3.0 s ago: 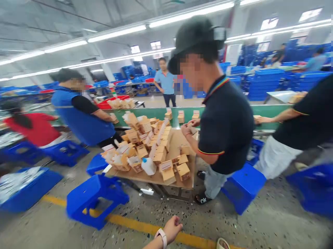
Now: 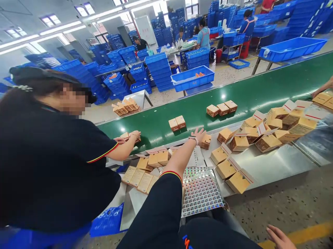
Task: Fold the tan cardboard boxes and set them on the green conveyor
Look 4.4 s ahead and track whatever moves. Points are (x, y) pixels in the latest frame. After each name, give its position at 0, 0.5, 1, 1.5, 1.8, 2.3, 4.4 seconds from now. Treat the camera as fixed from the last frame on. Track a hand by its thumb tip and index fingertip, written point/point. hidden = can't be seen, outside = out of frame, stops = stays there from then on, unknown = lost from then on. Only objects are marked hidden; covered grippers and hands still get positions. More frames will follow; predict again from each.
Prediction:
bunch of tan cardboard boxes: (225, 166) (227, 172) (230, 173) (232, 168) (233, 165) stops
left hand: (202, 146)/(205, 133) (215, 146)/(210, 149) (212, 158)/(208, 154) (214, 171)/(202, 159) (216, 168)/(205, 159) (200, 142)/(194, 139) (200, 168)/(191, 154)

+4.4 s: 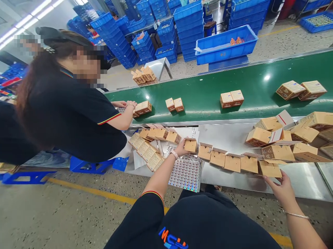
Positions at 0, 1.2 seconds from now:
bunch of tan cardboard boxes: (229, 161) (223, 167)
left hand: (193, 154)/(190, 139) (198, 152)/(199, 150)

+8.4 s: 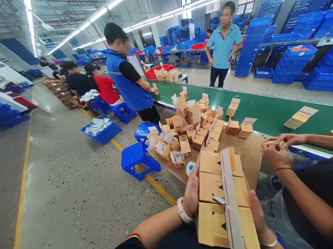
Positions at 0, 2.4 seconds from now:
bunch of tan cardboard boxes: (225, 201) (190, 190)
right hand: (252, 181)/(237, 167) (217, 179)/(210, 159)

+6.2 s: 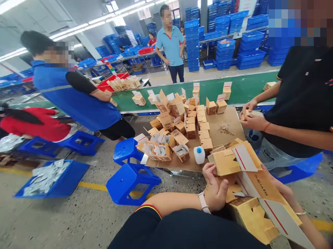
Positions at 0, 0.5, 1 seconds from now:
bunch of tan cardboard boxes: (252, 194) (278, 202) (283, 217)
left hand: (227, 181)/(217, 166) (255, 198)/(237, 171) (260, 211)/(246, 184)

